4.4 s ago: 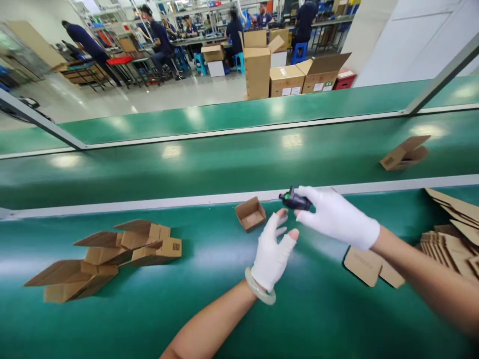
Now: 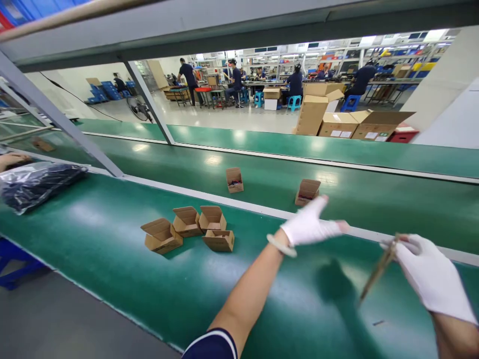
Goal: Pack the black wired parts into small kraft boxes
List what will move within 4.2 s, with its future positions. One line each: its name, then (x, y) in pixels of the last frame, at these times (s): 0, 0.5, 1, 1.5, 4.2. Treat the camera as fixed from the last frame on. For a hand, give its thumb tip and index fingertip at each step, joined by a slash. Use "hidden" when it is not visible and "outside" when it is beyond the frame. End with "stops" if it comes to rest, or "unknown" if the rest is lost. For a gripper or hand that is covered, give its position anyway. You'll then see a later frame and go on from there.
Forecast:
foldable kraft box: hidden (331, 249) (330, 258) (346, 265) (352, 254)
black part with red wire: hidden hidden outside outside (410, 201)
left hand: (337, 220)/(320, 195) (343, 244)/(337, 223) (345, 253)/(333, 215) (350, 272)/(345, 255) (328, 208)/(323, 202)

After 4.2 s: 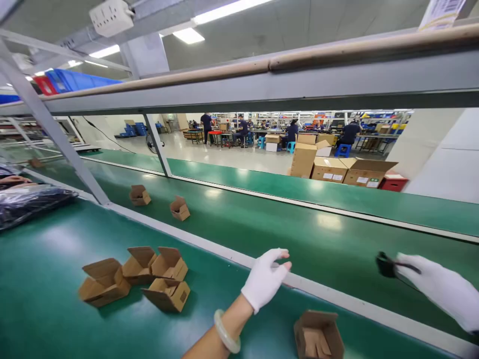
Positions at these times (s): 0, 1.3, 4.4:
black part with red wire: (387, 265) (192, 295) (246, 239)
left hand: (291, 266)/(290, 257) (192, 312)/(200, 285) (267, 274)/(259, 247)
right hand: (383, 259)/(380, 259) outside outside

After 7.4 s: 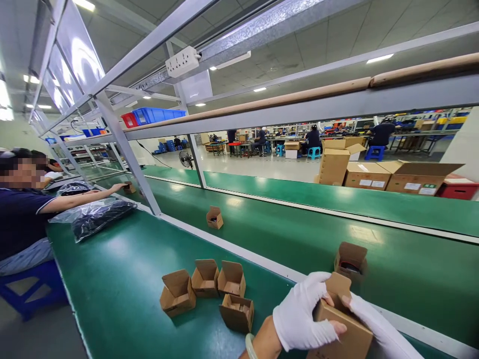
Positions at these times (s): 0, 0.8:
foldable kraft box: (343, 321) (340, 336)
left hand: (348, 337)/(335, 310) outside/(351, 327)

